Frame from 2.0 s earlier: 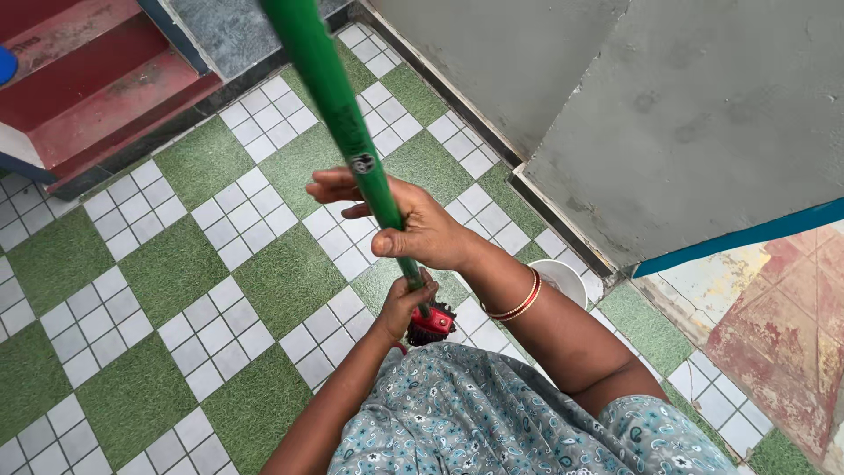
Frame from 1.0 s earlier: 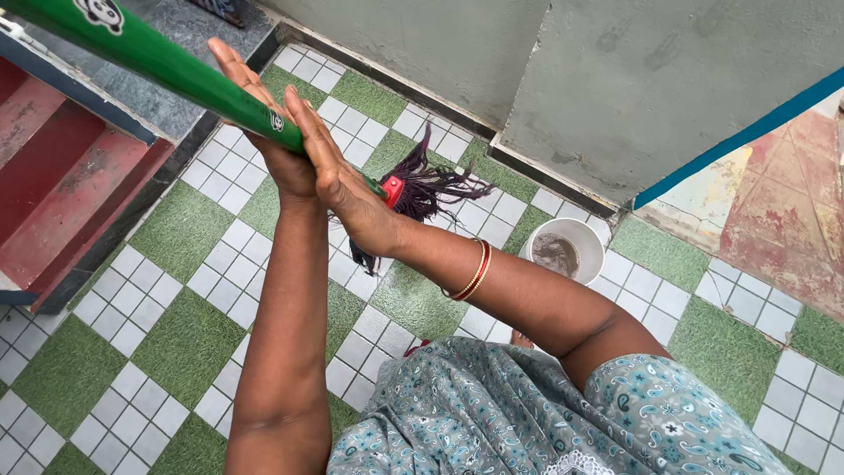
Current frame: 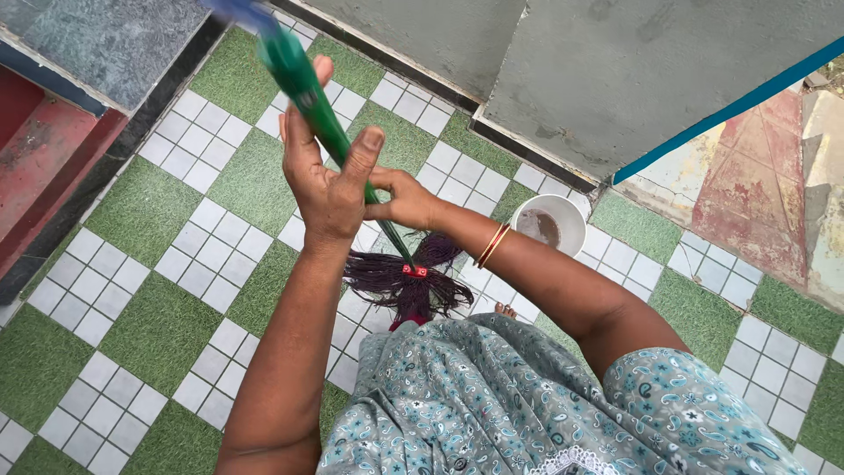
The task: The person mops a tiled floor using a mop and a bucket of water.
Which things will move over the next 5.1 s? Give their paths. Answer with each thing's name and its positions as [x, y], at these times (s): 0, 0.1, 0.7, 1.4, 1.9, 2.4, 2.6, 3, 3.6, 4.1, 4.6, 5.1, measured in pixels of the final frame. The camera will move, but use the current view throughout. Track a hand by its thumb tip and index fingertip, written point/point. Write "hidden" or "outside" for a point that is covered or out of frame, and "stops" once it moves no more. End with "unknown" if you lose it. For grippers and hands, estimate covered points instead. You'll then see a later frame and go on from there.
green-handled string mop: [369, 198] [388, 226] [433, 293] [503, 233] [488, 295] [427, 391] [410, 440] [425, 465] [529, 336] [594, 271] [526, 335] outside
left hand: [371, 140]/[307, 83] [387, 178]/[374, 154] [482, 472]/[463, 460] [531, 382]/[496, 375] outside outside outside outside outside outside/[731, 466] outside outside
right hand: [356, 216]/[347, 192] [380, 254]/[381, 224] [425, 294]/[422, 290] [496, 243]/[498, 213] [461, 265]/[464, 249] [392, 365]/[387, 340] [383, 430]/[365, 396] [405, 444]/[397, 436] [492, 309]/[485, 300] [554, 248]/[551, 237] [481, 296]/[480, 287] [418, 462]/[405, 446]

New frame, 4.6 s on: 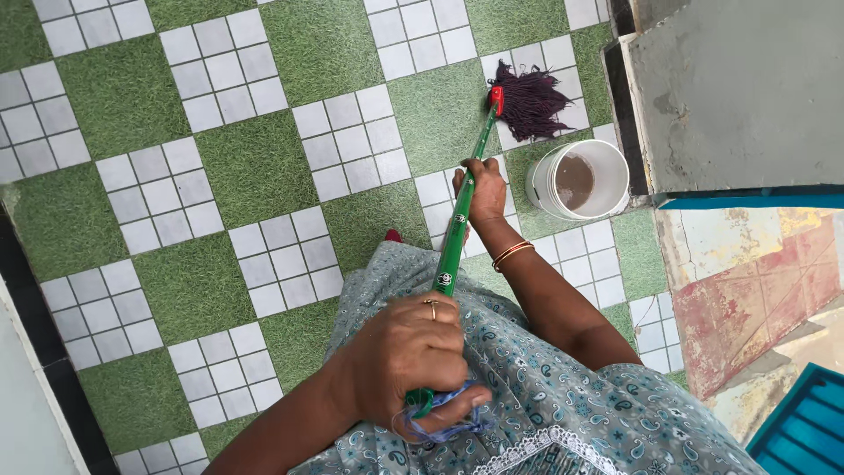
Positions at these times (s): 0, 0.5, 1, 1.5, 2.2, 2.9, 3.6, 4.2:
green-handled string mop: [467, 187] [302, 230] [303, 245] [506, 226] [587, 214] [549, 256] [551, 262] [578, 303]
left hand: [485, 399]/[428, 388] [445, 473]/outside outside outside/[522, 455] [572, 379]/[550, 369] [613, 471]/[569, 451] [564, 417]/[524, 382] [530, 347]/[515, 324]
right hand: [458, 171]/[465, 164] [297, 231]/[298, 215] [309, 239]/[308, 232] [484, 197]/[484, 190] [554, 190]/[569, 177] [502, 237]/[514, 225] [506, 254]/[520, 246] [551, 308]/[566, 297]

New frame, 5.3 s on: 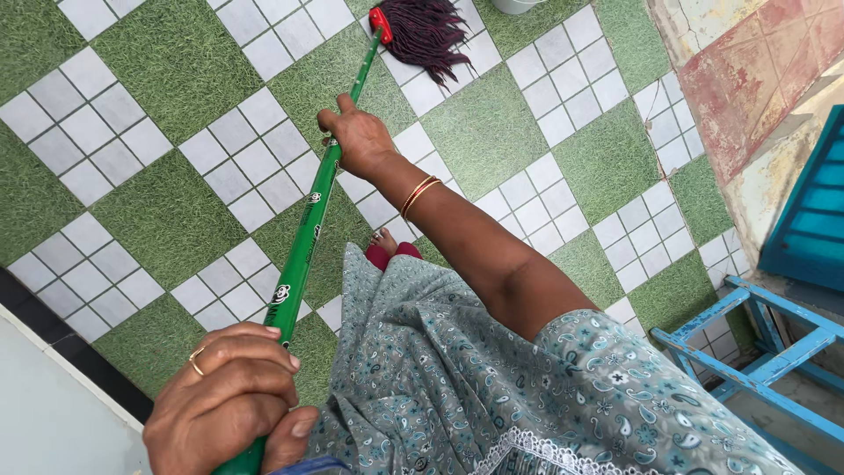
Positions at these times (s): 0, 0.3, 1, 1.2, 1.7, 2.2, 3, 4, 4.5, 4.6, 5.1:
green-handled string mop: [332, 152] [308, 157] [465, 227] [529, 254] [600, 318] [512, 270] [212, 213] outside outside outside outside
left hand: [322, 391]/[281, 420] [397, 382]/[354, 388] [414, 466]/[380, 441] [472, 454]/[441, 406] [585, 368]/[575, 345] [450, 412]/[400, 377] [241, 320]/[206, 319] outside outside outside outside
right hand: [335, 146]/[328, 130] [297, 168]/[297, 142] [428, 220]/[447, 215] [484, 240]/[502, 240] [561, 291]/[570, 303] [477, 250]/[488, 255] [224, 232]/[229, 212] [13, 19]/[51, 15] outside outside outside

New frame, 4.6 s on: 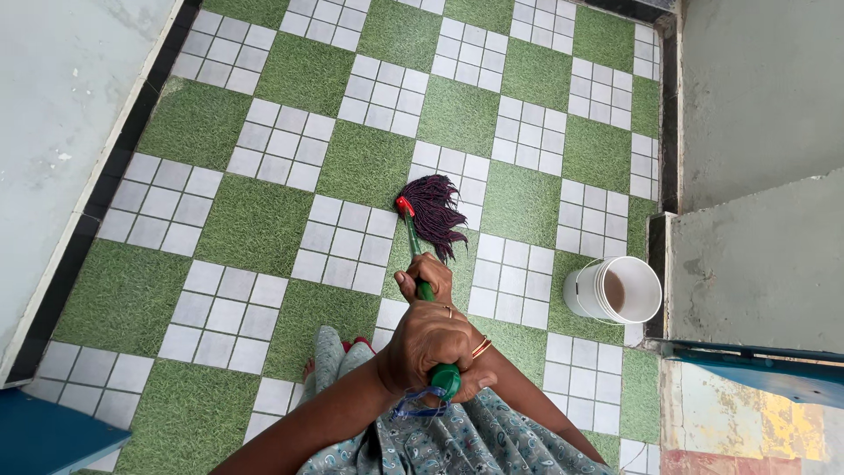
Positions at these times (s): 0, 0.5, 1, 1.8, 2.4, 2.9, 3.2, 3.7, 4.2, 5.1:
green-handled string mop: [422, 281] [444, 335] [542, 457] outside outside outside outside outside outside outside
left hand: [492, 380]/[453, 368] [497, 453]/[458, 442] outside outside outside outside outside outside outside outside
right hand: [394, 271]/[416, 281] [403, 313]/[423, 320] [474, 421]/[499, 428] outside outside outside outside outside outside outside

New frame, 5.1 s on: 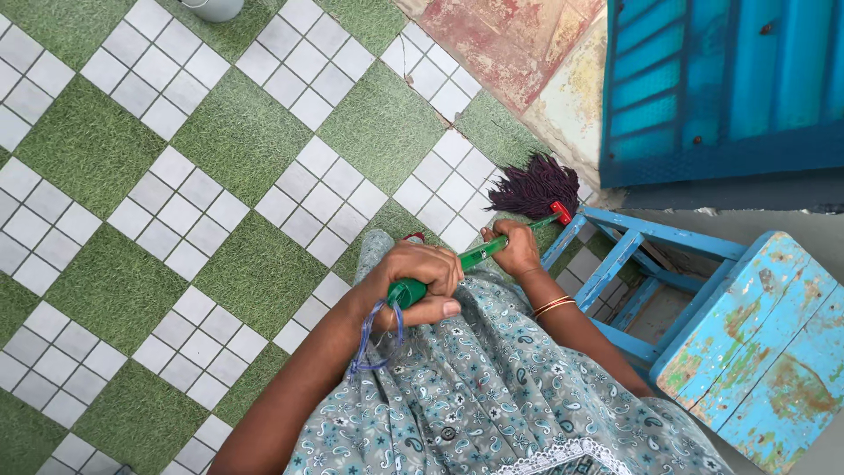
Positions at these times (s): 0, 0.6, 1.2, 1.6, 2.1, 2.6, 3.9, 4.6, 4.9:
green-handled string mop: [496, 245] [367, 237] [231, 126] [255, 170] [238, 250] [207, 203] outside [216, 33] [201, 113]
left hand: [454, 309]/[417, 299] outside [315, 296]/[274, 287] [301, 364]/[259, 361] outside outside [341, 46]/[342, 29] [270, 154]/[236, 133] [175, 249]/[188, 247]
right hand: [482, 231]/[498, 239] [362, 214]/[387, 221] [243, 124]/[235, 94] [274, 177]/[270, 147] [267, 258]/[274, 228] [240, 186]/[244, 175] outside [275, 72]/[246, 55] [263, 131]/[236, 117]

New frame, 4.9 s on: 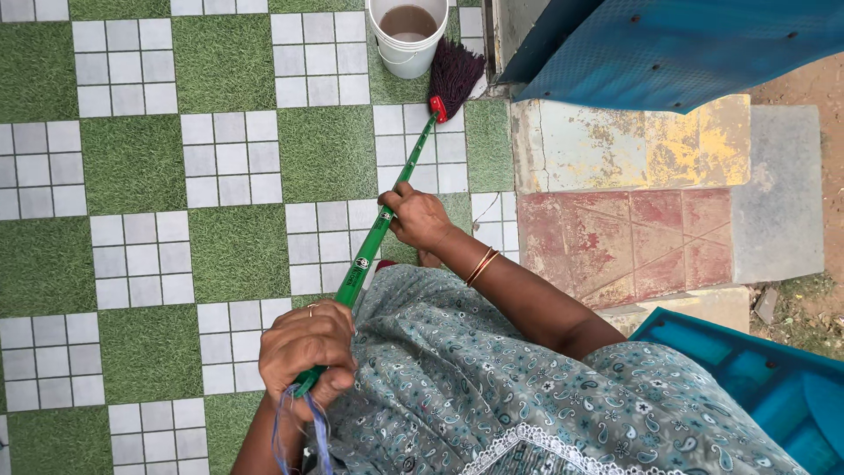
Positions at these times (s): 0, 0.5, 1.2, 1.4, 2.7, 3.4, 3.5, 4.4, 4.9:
green-handled string mop: [385, 219] [259, 318] [179, 436] [196, 428] [288, 81] [196, 276] [184, 311] [202, 399] [338, 280]
left hand: [362, 382]/[352, 362] outside outside outside [298, 158]/[284, 147] [203, 387]/[185, 385] [206, 429]/[190, 431] outside outside/[316, 441]
right hand: [394, 222]/[383, 201] [292, 289]/[279, 276] [235, 368]/[232, 353] [240, 356]/[247, 333] [301, 87]/[296, 72] [230, 239]/[235, 226] [221, 268]/[224, 254] [264, 323]/[268, 309] [371, 243]/[371, 225]

